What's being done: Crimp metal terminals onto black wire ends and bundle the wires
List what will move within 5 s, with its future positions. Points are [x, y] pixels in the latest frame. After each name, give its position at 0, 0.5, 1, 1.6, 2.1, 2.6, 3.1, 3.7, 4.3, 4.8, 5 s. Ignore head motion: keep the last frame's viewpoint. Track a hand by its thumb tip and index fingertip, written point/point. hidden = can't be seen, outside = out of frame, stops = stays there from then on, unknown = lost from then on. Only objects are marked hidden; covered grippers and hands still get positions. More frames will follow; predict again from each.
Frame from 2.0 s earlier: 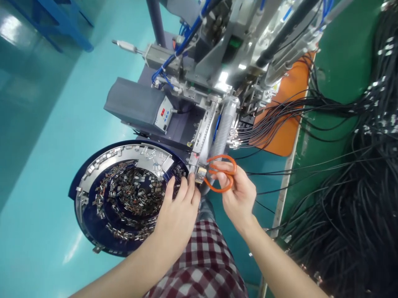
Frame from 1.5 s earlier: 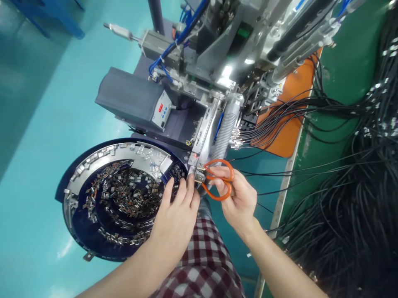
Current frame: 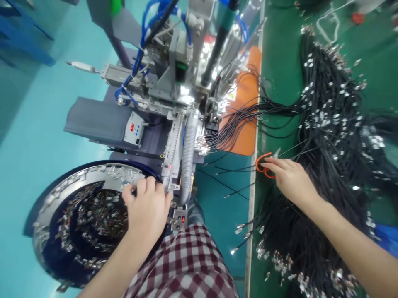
left hand: [169, 191]/[161, 193] [167, 192]/[163, 195] [161, 196]/[167, 185] [161, 196]/[169, 182] [161, 196]/[168, 182] [162, 196]/[168, 183] [162, 194]/[168, 180] [163, 190]/[169, 179] [160, 193]/[167, 181] stops
right hand: [275, 171]/[261, 165] [185, 189]/[173, 190] [181, 182]/[172, 179] [186, 175]/[168, 175] stops

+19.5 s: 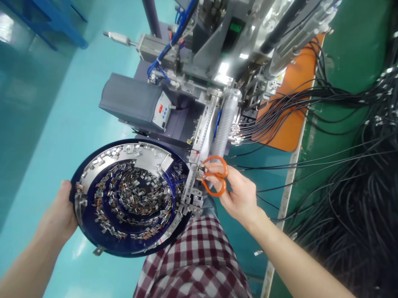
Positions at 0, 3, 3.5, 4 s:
orange-handled scissors: [211, 175] [209, 201] [208, 197] [209, 194]
right hand: [212, 180]/[209, 171] [212, 205]/[206, 197] [210, 201]/[205, 193] [212, 198]/[207, 190]

